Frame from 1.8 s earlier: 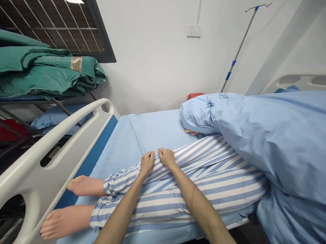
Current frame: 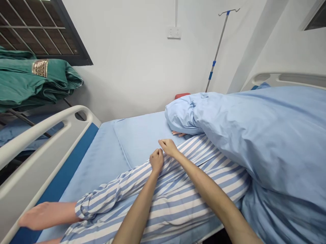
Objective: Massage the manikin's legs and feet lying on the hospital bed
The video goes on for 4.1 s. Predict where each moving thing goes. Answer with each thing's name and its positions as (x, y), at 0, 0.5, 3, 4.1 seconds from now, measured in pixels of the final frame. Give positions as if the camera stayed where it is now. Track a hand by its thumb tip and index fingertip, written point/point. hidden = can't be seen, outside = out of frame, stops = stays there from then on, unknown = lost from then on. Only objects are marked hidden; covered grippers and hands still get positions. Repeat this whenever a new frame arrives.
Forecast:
left hand: (159, 150)/(160, 156) (162, 143)/(163, 149) (178, 137)/(180, 144) (181, 135)/(186, 141)
right hand: (159, 142)/(163, 149) (167, 139)/(169, 148) (178, 134)/(176, 139) unknown

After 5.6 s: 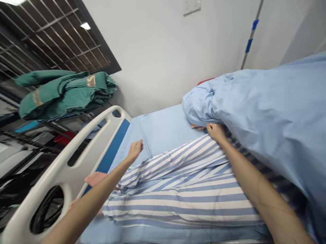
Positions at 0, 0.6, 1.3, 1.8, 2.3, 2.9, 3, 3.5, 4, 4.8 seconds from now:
left hand: (143, 139)/(143, 148) (132, 163)/(136, 168) (127, 157)/(127, 166) (137, 160)/(140, 163) (135, 154)/(135, 163) (141, 153)/(143, 159) (142, 153)/(144, 160) (148, 148)/(149, 155) (153, 151)/(155, 157) (159, 145)/(160, 151)
right hand: (208, 125)/(206, 131) (203, 129)/(205, 133) (130, 161)/(134, 168) (128, 158)/(133, 164) (137, 153)/(144, 160) (137, 152)/(142, 159) (140, 153)/(145, 160) (148, 147)/(153, 154) (152, 148)/(156, 155) (160, 143)/(162, 149)

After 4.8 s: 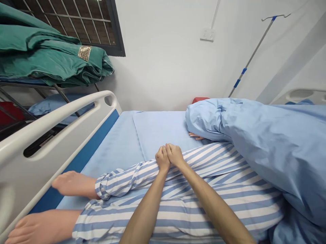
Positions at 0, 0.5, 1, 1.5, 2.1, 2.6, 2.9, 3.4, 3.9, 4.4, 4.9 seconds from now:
left hand: (164, 147)/(166, 154) (170, 144)/(173, 153) (175, 146)/(178, 150) (179, 144)/(182, 151) (186, 143)/(188, 150) (193, 141)/(195, 148) (192, 142)/(195, 148) (194, 141)/(197, 147) (197, 141)/(201, 146) (202, 141)/(205, 147) (203, 140)/(207, 146)
right hand: (167, 145)/(167, 152) (179, 141)/(179, 151) (176, 143)/(176, 150) (187, 138)/(188, 148) (187, 142)/(187, 147) (199, 135)/(200, 145) (196, 136)/(198, 145) (197, 136)/(201, 145) (201, 137)/(202, 144) (206, 136)/(206, 143) (205, 134)/(202, 139)

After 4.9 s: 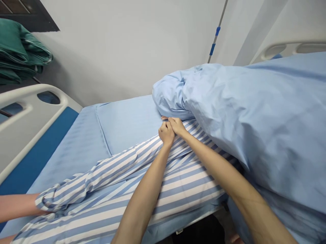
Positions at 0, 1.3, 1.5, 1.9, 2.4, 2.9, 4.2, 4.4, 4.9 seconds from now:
right hand: (167, 116)/(165, 122) (174, 124)/(175, 127) (173, 125)/(175, 128) (144, 139)/(145, 144) (59, 175)/(63, 184) (72, 165)/(71, 176) (85, 162)/(90, 166) (94, 155)/(97, 165) (99, 147)/(100, 159)

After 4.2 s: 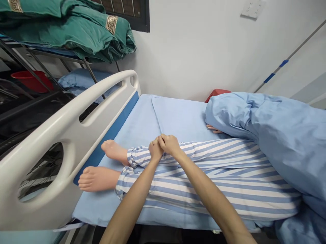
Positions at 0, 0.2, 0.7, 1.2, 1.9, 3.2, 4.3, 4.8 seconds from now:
left hand: (161, 141)/(163, 144) (161, 140)/(162, 145) (169, 136)/(171, 143) (171, 139)/(172, 145) (180, 135)/(182, 142) (194, 137)/(194, 143) (196, 134)/(196, 138) (198, 137)/(197, 142)
right hand: (161, 139)/(161, 143) (166, 137)/(165, 144) (172, 132)/(171, 141) (177, 135)/(175, 142) (183, 132)/(182, 139) (201, 132)/(200, 140) stops

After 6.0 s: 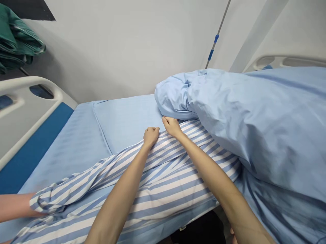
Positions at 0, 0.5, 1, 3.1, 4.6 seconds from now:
left hand: (157, 128)/(158, 134) (167, 122)/(167, 129) (168, 124)/(168, 130) (78, 181)/(85, 173) unknown
right hand: (163, 118)/(162, 126) (169, 116)/(165, 121) (172, 113)/(169, 120) (180, 145)/(182, 154) outside/(95, 217)

